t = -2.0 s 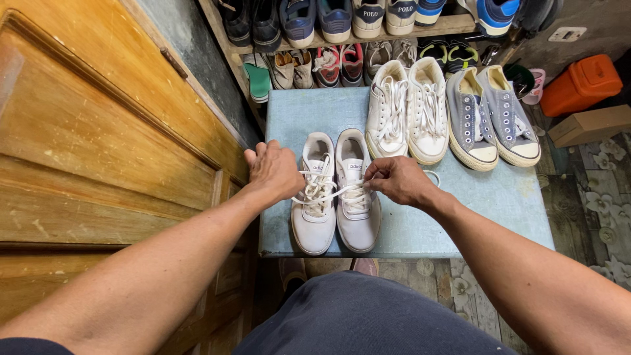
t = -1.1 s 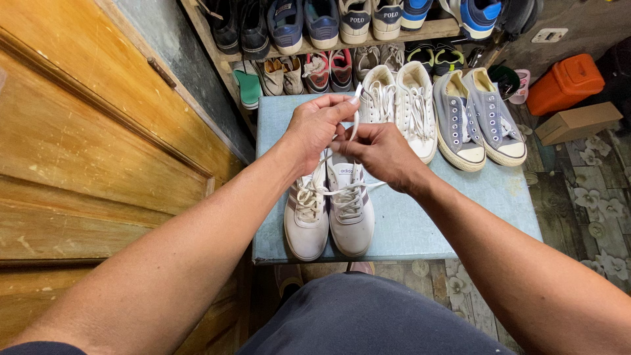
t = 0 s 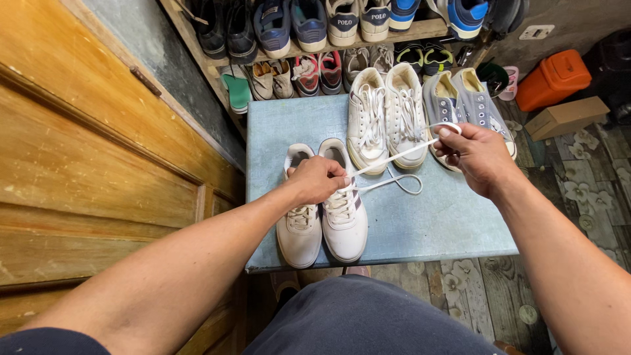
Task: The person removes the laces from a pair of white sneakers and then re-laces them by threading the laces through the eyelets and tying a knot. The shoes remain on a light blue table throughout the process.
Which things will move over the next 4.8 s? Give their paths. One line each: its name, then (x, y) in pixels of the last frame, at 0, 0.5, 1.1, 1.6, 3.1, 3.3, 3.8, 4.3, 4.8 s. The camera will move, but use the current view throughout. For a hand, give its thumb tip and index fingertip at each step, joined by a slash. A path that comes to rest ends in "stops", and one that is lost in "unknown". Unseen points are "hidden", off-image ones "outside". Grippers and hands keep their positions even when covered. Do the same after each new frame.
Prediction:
white shoelace: (363, 176) (367, 186) (366, 187) (365, 186) (338, 205) (337, 201) (341, 195) stops
left hand: (349, 182)/(342, 182) (328, 198)/(336, 180) (334, 199)/(333, 190) (332, 193)/(331, 167) (319, 198)/(324, 190) (316, 200)/(320, 197) (320, 192)/(310, 187) (317, 191)/(309, 188) (321, 195)/(314, 191)
right hand: (444, 132)/(435, 132) (467, 163)/(465, 166) (440, 183)/(440, 185) (419, 174)/(445, 139) (336, 192)/(338, 187) (334, 189)/(335, 185) (354, 193)/(357, 189) (358, 189)/(364, 186) (350, 185)/(355, 182)

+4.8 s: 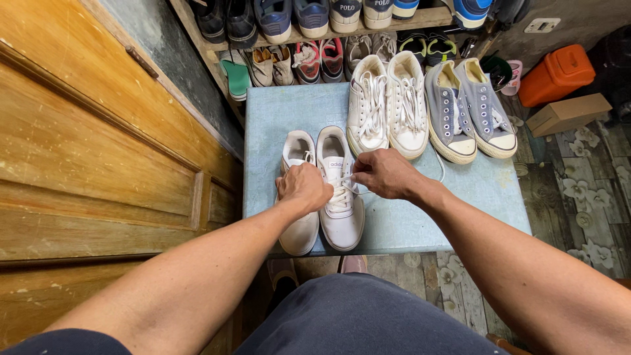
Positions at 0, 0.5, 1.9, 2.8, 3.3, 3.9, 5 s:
white shoelace: (343, 187) (338, 196) (335, 194) (336, 193) (330, 199) (334, 191) (333, 198)
left hand: (323, 188)/(316, 183) (320, 194)/(320, 197) (306, 193)/(308, 191) (311, 192)/(302, 190) (275, 193)/(274, 200) (305, 194)/(301, 193) (298, 191)/(301, 192)
right hand: (354, 179)/(359, 176) (337, 183)/(342, 178) (354, 181)/(360, 179) (358, 184)/(364, 181) (340, 187)/(347, 184) (353, 181)/(358, 179) (348, 184)/(353, 183)

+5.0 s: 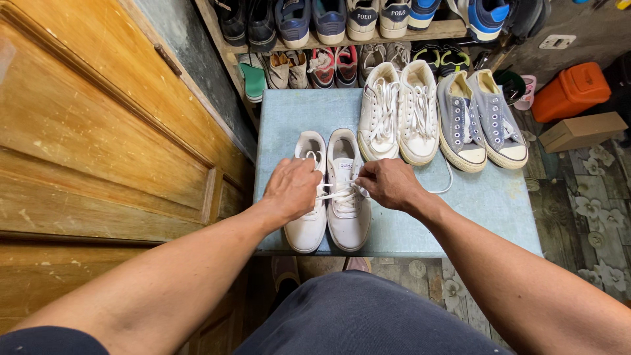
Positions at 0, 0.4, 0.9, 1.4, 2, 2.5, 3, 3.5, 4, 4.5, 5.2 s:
white shoelace: (342, 194) (342, 195) (345, 193) (342, 194) (341, 197) (344, 195) (355, 197) (350, 201) (355, 176) (389, 171) (391, 174)
left hand: (308, 186)/(311, 186) (307, 190)/(307, 179) (313, 185)/(316, 184) (319, 188)/(324, 186) (290, 185)/(289, 180) (326, 205)/(324, 197) (351, 221)/(339, 220) (348, 196)/(340, 200) (306, 142)/(301, 148) (317, 100)/(316, 107) (345, 193)/(355, 195)
right hand: (358, 181)/(363, 181) (355, 183)/(360, 182) (361, 183)/(364, 178) (355, 184)/(359, 179) (359, 184)/(358, 181) (364, 188)/(367, 183) (367, 189)/(370, 187) (354, 203)/(363, 204) (375, 189)/(375, 197) (430, 133)/(428, 140) (515, 61)/(503, 81)

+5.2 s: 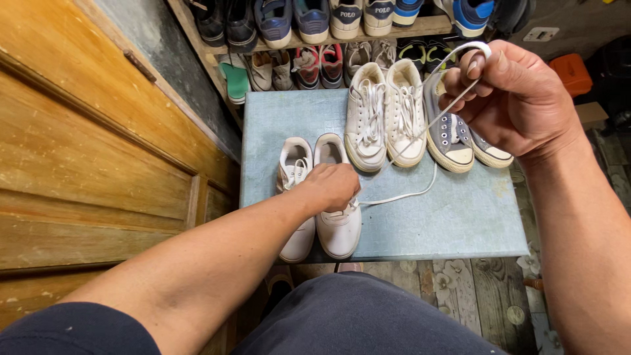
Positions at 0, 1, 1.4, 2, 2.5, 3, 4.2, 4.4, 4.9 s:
white shoelace: (380, 177) (360, 190) (346, 197) (335, 195) (337, 195) (337, 196) (341, 199) (338, 198) (334, 195)
left hand: (336, 196)/(345, 198) (336, 155)/(330, 154) (302, 133)/(299, 134) (273, 150)/(267, 154) (282, 170)/(261, 146) (328, 193)/(329, 183) (325, 185)/(316, 188) (321, 196)/(307, 205) (294, 192)/(285, 201)
right hand: (496, 63)/(486, 83) (473, 114)/(469, 122) (416, 173)/(417, 177) (363, 185)/(366, 179) (356, 191)/(352, 190) (357, 191)/(352, 188) (369, 186)/(367, 193) (366, 186)/(363, 192) (350, 192)/(359, 192)

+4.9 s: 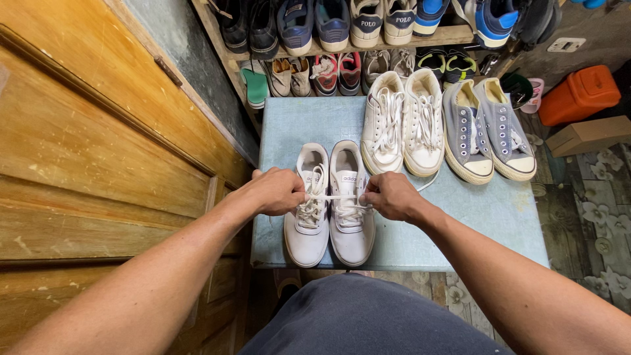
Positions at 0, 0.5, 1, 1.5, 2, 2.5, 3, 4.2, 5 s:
white shoelace: (345, 201) (352, 202) (346, 200) (359, 200) (344, 201) (362, 200) (348, 201) (380, 200) (387, 202)
left hand: (305, 198)/(296, 206) (318, 197)/(312, 207) (296, 197)/(290, 205) (315, 197)/(311, 204) (295, 197)/(291, 206) (328, 196)/(320, 204) (307, 197)/(300, 206) (336, 192)/(334, 198) (336, 191)/(335, 197)
right hand: (361, 198)/(370, 199) (393, 196)/(403, 205) (366, 196)/(374, 198) (404, 192)/(415, 195) (361, 202)/(369, 201) (399, 197)/(405, 196) (364, 202)/(369, 189) (419, 197)/(428, 195) (430, 189)/(436, 189)

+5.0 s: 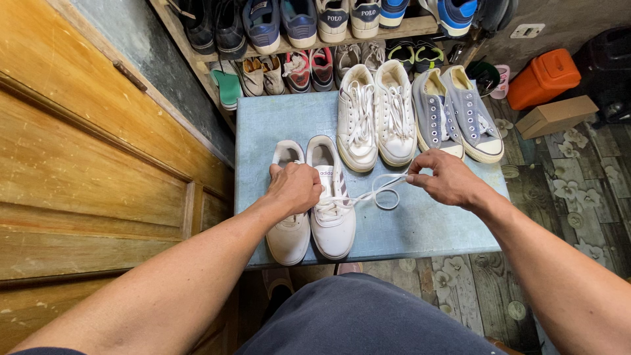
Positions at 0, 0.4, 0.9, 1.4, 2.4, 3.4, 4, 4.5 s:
white shoelace: (367, 196) (366, 195) (364, 195) (336, 202) (344, 201) (370, 193) (372, 192) (356, 197)
left hand: (316, 189)/(315, 195) (317, 192)/(317, 194) (313, 200)/(313, 200) (312, 201)/(305, 199) (308, 206)/(305, 205) stops
right hand: (408, 180)/(414, 180) (410, 179)/(416, 179) (400, 181)/(405, 177) (346, 200)/(349, 197) (356, 199)/(360, 200) (419, 185)/(424, 189) (438, 180)/(441, 185) (363, 190)/(369, 173)

